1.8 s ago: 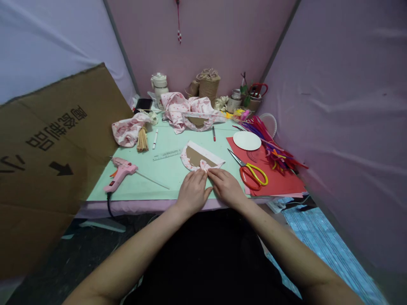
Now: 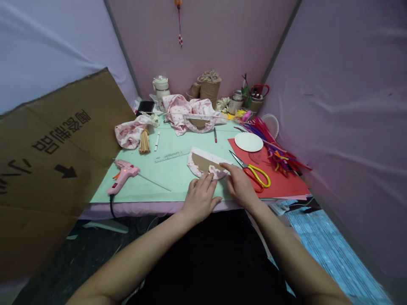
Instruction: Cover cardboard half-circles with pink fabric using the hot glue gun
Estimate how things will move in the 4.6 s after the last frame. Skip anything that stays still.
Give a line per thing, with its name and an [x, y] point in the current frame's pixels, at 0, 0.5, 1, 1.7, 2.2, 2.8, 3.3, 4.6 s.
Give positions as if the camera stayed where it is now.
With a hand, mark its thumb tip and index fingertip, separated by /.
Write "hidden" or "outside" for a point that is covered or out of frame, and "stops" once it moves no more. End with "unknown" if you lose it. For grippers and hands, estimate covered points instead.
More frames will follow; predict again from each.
scissors with red and yellow handles: [248, 169] [248, 169] [248, 170] [249, 169] [239, 170] [237, 168] [234, 169] [267, 169]
left hand: [220, 196]/[217, 179] [219, 193]/[217, 178] [213, 169]/[210, 165] [211, 172]/[211, 169] [211, 169]/[213, 168] [213, 169]/[212, 168] [213, 168]/[213, 167] [239, 195]/[237, 196]
right hand: [229, 177]/[219, 164] [230, 172]/[223, 160] [252, 177]/[256, 178] [254, 180]/[250, 168] [242, 180]/[242, 172] [242, 173]/[244, 171] [236, 177]/[239, 171] [262, 176]/[272, 175]

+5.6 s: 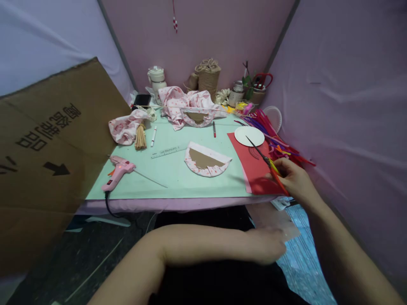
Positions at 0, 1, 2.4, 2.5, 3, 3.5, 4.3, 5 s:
cardboard half-circle with pink fabric: [206, 160] [207, 160] [202, 168] [202, 167] [203, 168] [203, 167] [201, 167] [200, 163]
scissors with red and yellow handles: [268, 161] [256, 157] [257, 158] [257, 158] [257, 158] [257, 158] [256, 157] [259, 171]
left hand: [278, 250]/[283, 254] [188, 146]/[189, 138] [181, 157]/[181, 158] [181, 156]/[181, 157] [183, 159]/[181, 154] [180, 155]/[182, 150] [234, 188]/[232, 174] [212, 184]/[213, 185]
right hand: [261, 174]/[271, 171] [255, 160]/[261, 157] [222, 160]/[224, 156] [223, 160]/[223, 158] [226, 162]/[224, 157] [227, 158]/[225, 152] [253, 165]/[256, 160] [266, 183]/[270, 182]

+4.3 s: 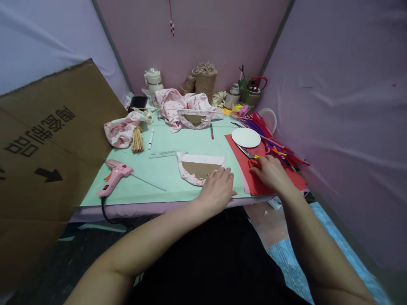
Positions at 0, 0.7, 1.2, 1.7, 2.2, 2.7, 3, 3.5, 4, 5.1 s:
cardboard half-circle with pink fabric: [200, 169] [199, 165] [199, 167] [208, 168] [205, 167] stops
scissors with red and yellow handles: [254, 158] [256, 172] [255, 159] stops
pink hot glue gun: [118, 171] [118, 171] [118, 171] [118, 171] [118, 171] [116, 170] [163, 154] [229, 169] [206, 178] [209, 178]
left hand: [233, 190]/[231, 175] [211, 186]/[212, 187] [207, 189]/[212, 188] [186, 182]/[193, 184] [145, 172]/[145, 164] [114, 183]/[108, 190] [156, 174]/[156, 179] [201, 180]/[203, 179] [183, 174]/[188, 166] [183, 180]/[188, 166]
right hand: [251, 167]/[254, 161] [263, 184]/[267, 183] [260, 166]/[262, 164] [236, 164]/[234, 155] [238, 169]/[235, 165] [248, 176]/[244, 174] [223, 185]/[221, 175] [224, 170]/[216, 174] [202, 180]/[198, 191] [202, 181]/[203, 193]

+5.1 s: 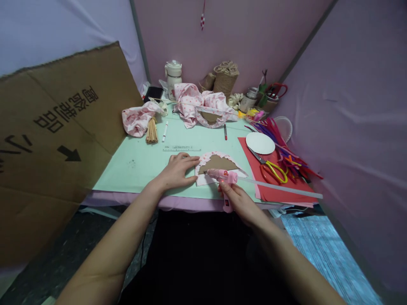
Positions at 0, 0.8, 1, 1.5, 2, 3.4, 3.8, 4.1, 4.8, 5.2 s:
pink hot glue gun: [225, 177] [232, 176] [233, 176] [247, 174] [258, 174] [255, 166] [250, 165] [245, 164] [218, 167] [219, 166]
right hand: [220, 179]/[216, 191] [227, 178]/[223, 190] [229, 178]/[225, 190] [242, 175]/[239, 187] [254, 173]/[249, 184] [250, 165]/[245, 178] [246, 164]/[245, 181] [242, 165]/[242, 181] [213, 170]/[221, 187] [214, 168]/[218, 185]

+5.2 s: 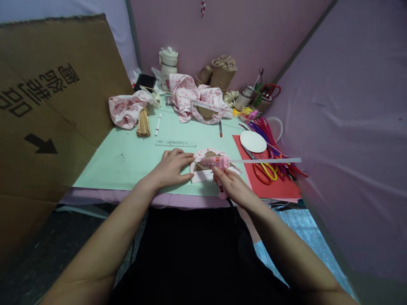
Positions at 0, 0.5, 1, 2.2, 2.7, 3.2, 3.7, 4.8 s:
pink hot glue gun: [218, 164] [215, 164] [223, 162] [249, 161] [263, 157] [234, 159] [123, 154] [125, 152]
left hand: [193, 173]/[197, 161] [193, 173]/[198, 161] [193, 174]/[197, 160] [193, 173]/[196, 160] [192, 173]/[196, 159] [225, 183]/[220, 177] [121, 172]/[118, 173] [191, 178]/[194, 177]
right hand: [212, 165]/[215, 183] [209, 165]/[210, 183] [219, 164]/[219, 181] [244, 161]/[246, 178] [255, 160]/[252, 174] [234, 164]/[220, 160] [223, 185]/[218, 177] [240, 169]/[235, 171]

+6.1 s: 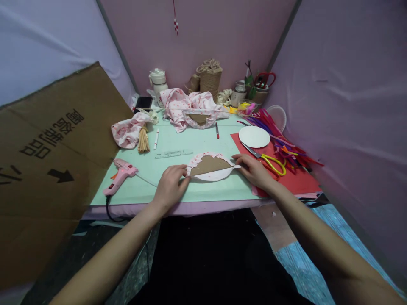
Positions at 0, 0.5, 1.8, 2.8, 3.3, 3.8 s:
cardboard half-circle with pink fabric: [210, 166] [209, 165] [207, 164] [215, 160] [222, 159] [229, 159]
left hand: [187, 177]/[188, 178] [188, 168]/[188, 170] [205, 176]/[195, 161] [219, 167]/[210, 152] [226, 166]/[214, 153] [223, 155]/[222, 155]
right hand: [237, 166]/[237, 167] [229, 161]/[231, 162] [218, 167]/[220, 167] [229, 158]/[232, 150] [235, 159]/[235, 160] [233, 151]/[223, 148]

